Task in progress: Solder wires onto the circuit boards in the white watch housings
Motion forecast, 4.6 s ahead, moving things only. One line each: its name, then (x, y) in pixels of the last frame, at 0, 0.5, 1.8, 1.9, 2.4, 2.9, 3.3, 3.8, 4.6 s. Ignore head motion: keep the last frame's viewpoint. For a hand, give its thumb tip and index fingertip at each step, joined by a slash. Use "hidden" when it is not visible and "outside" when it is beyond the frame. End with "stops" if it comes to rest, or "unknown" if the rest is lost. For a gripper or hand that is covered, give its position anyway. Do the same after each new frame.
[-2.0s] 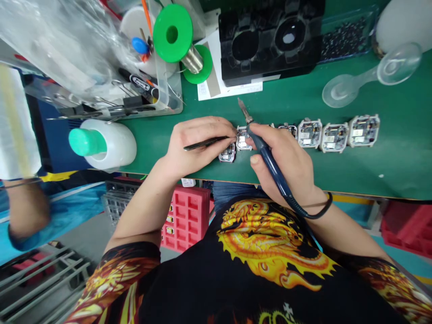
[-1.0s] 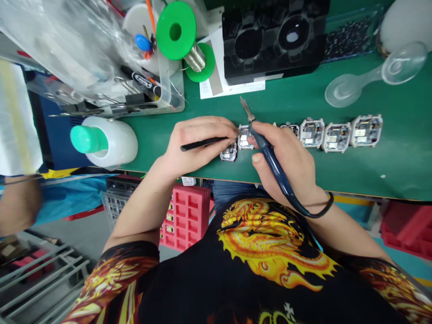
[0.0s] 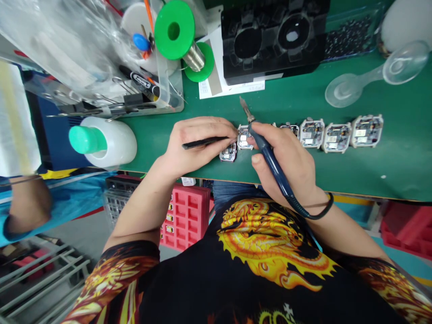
dark blue soldering iron: (269, 158) (269, 159) (270, 159) (270, 159) (297, 167) (311, 187) (306, 183) (303, 182) (273, 155)
black tweezers: (205, 140) (205, 141) (211, 111) (213, 106) (219, 92) (221, 90) (222, 88) (222, 88) (214, 101)
left hand: (236, 141)/(241, 142) (235, 141)/(241, 141) (240, 128)/(238, 129) (242, 128)/(239, 128) (251, 130)/(239, 124) (249, 128)/(239, 123) (246, 126)/(241, 123) (250, 126)/(241, 123) (254, 129)/(240, 124)
right hand: (250, 160)/(250, 128) (251, 159)/(251, 128) (251, 159)/(251, 128) (251, 159)/(251, 127) (269, 157)/(273, 132) (270, 162)/(266, 154) (266, 159)/(262, 151) (266, 162)/(260, 153) (253, 156)/(251, 120)

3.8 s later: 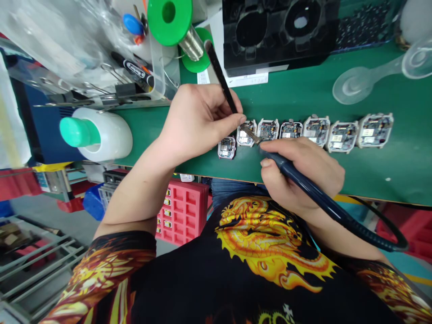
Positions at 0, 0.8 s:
dark blue soldering iron: (305, 184) (274, 154)
black tweezers: (222, 80) (213, 94)
right hand: (267, 161)/(261, 152) (253, 154)/(252, 116)

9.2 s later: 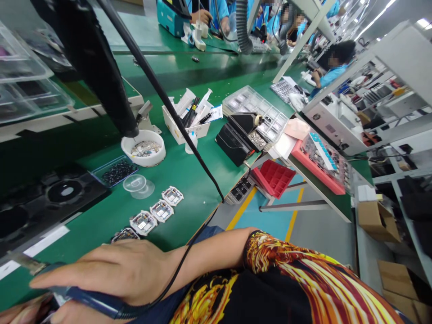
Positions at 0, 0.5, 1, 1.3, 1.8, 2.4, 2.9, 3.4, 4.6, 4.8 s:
dark blue soldering iron: (84, 298) (80, 304) (127, 282) (112, 279) (103, 283) (129, 269) (143, 270) (140, 272) (130, 287) (144, 270)
right hand: (38, 322)/(36, 275) outside/(30, 286) (96, 304)/(80, 285) (105, 293)/(78, 269) (88, 308)/(53, 285) (113, 283)/(87, 269) (119, 284)/(94, 283) (112, 289)/(90, 286) (114, 294)/(76, 308) (124, 281)/(94, 282)

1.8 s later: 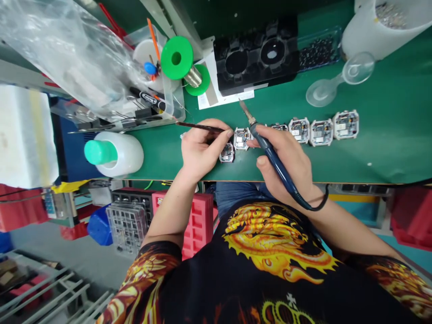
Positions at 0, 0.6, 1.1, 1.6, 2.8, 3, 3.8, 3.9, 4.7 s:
dark blue soldering iron: (273, 156) (291, 163) (298, 174) (291, 172) (279, 175) (299, 175) (268, 153) stops
black tweezers: (204, 127) (209, 124) (214, 118) (216, 119) (215, 119) (215, 119) (201, 122) (199, 128) (207, 141)
left hand: (232, 133)/(230, 131) (236, 131)/(234, 129) (239, 129)/(236, 129) (240, 129)/(236, 130) (240, 128)/(235, 130) (239, 128)/(235, 130) (235, 130)/(232, 128) (234, 134)/(232, 128) (235, 141)/(239, 139)
right hand: (256, 162)/(256, 129) (269, 161)/(271, 136) (269, 165)/(264, 150) (263, 164)/(259, 150) (261, 167)/(253, 155) (272, 166)/(267, 149) (252, 160)/(247, 128) stops

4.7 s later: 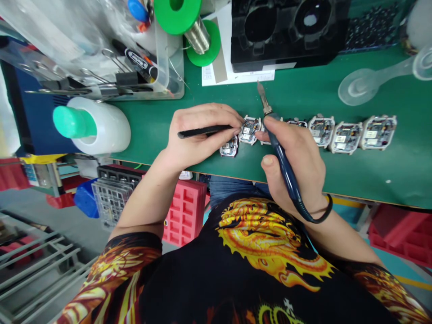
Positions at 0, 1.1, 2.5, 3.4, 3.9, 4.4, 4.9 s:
dark blue soldering iron: (281, 156) (281, 155) (280, 154) (306, 182) (303, 184) (297, 184) (303, 183)
black tweezers: (208, 130) (208, 127) (208, 118) (222, 92) (224, 86) stops
left hand: (243, 134)/(249, 132) (245, 135)/(249, 131) (246, 130)/(246, 125) (257, 128)/(245, 119) (255, 120)/(245, 116) (256, 128)/(246, 119) (257, 127)/(246, 119)
right hand: (263, 161)/(264, 120) (261, 162)/(263, 119) (265, 158)/(262, 121) (281, 166)/(272, 154) (271, 165)/(265, 156) (270, 165)/(260, 156) (278, 165)/(268, 154)

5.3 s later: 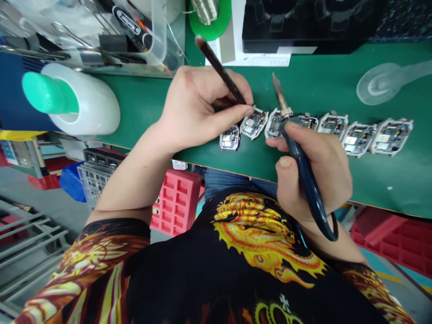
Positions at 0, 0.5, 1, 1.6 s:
dark blue soldering iron: (302, 162) (307, 187) (304, 186) (308, 189)
black tweezers: (223, 73) (221, 82) stops
left hand: (261, 120)/(251, 110) (255, 117)/(250, 116) (255, 111)/(251, 120) (252, 110)/(249, 122)
right hand: (281, 159)/(284, 127) (277, 169)/(271, 155) (276, 165)/(266, 154) (281, 165)/(269, 155)

